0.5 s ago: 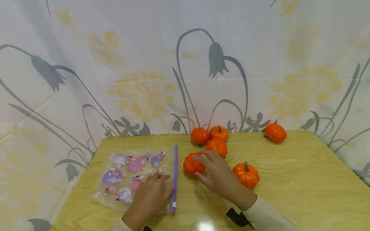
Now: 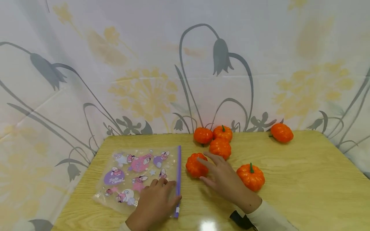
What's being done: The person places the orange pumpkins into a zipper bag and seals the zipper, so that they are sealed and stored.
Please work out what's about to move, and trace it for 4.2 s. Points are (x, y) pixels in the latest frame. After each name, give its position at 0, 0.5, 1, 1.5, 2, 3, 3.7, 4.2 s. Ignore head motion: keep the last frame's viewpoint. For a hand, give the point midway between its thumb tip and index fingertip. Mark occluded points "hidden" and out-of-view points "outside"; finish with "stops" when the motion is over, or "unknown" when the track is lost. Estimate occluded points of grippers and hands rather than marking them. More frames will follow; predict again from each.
clear cartoon-printed bag with purple zipper: (142, 178) (142, 178) (142, 178) (142, 178) (142, 178) (143, 179) (149, 173) (149, 173)
small orange pumpkin: (197, 166) (197, 166) (199, 166) (203, 166) (207, 167) (206, 171) (205, 172) (204, 173)

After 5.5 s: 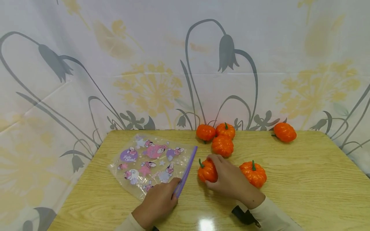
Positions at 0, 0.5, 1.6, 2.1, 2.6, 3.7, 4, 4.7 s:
clear cartoon-printed bag with purple zipper: (153, 166) (153, 167) (158, 169) (160, 171) (163, 172) (165, 177) stops
small orange pumpkin: (208, 171) (207, 171) (199, 170) (198, 171) (198, 174) (195, 171) (193, 171) (192, 171)
left hand: (180, 187) (182, 187) (185, 179) (190, 180) (191, 179) (200, 187) (200, 188) (199, 192)
right hand: (207, 169) (208, 169) (202, 170) (201, 171) (199, 174) (202, 172) stops

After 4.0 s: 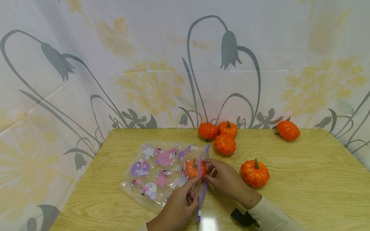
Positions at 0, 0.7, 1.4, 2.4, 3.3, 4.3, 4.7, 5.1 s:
small orange pumpkin: (195, 169) (193, 170) (193, 171) (186, 172) stops
small orange pumpkin: (255, 173) (255, 173) (255, 173) (255, 173) (253, 172) (248, 174) (244, 175) (243, 176)
right hand: (204, 169) (204, 169) (205, 168) (245, 167) (247, 163) (245, 170) (241, 172) (240, 174)

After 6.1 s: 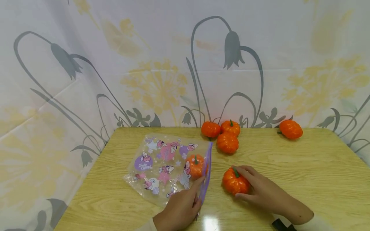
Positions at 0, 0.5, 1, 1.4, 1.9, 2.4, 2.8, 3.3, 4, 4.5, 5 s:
small orange pumpkin: (236, 181) (225, 177) (217, 173) (214, 173) (211, 172) (208, 172) (206, 169) (205, 169) (202, 168) (200, 167) (198, 166)
right hand: (233, 179) (222, 176) (216, 173) (212, 172) (209, 171) (208, 170) (207, 167) (208, 169) (211, 165) stops

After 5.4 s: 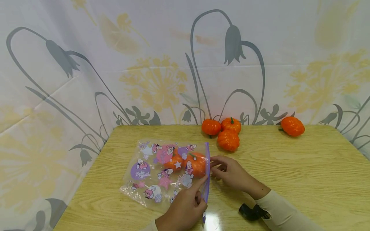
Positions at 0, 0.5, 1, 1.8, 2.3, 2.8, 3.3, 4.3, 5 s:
small orange pumpkin: (228, 141) (228, 141) (228, 141) (228, 141) (228, 141) (228, 141) (227, 141) (228, 144) (226, 149)
right hand: (210, 164) (213, 164) (219, 156) (226, 150) (224, 150) (221, 145) (221, 142) (225, 144) (223, 147)

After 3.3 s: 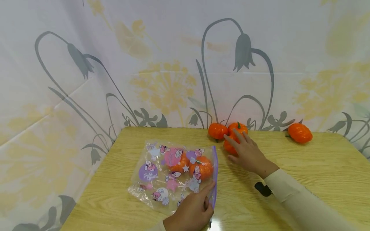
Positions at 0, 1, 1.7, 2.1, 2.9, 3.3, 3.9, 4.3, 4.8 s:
small orange pumpkin: (234, 145) (235, 148) (234, 153) (232, 156) (230, 161) (228, 163) (225, 165) stops
left hand: (214, 194) (215, 194) (216, 193) (215, 192) (214, 190) (212, 190) (210, 188) (210, 185) (211, 181)
right hand: (228, 146) (232, 149) (230, 152) (230, 155) (228, 158) (227, 160) (226, 163) stops

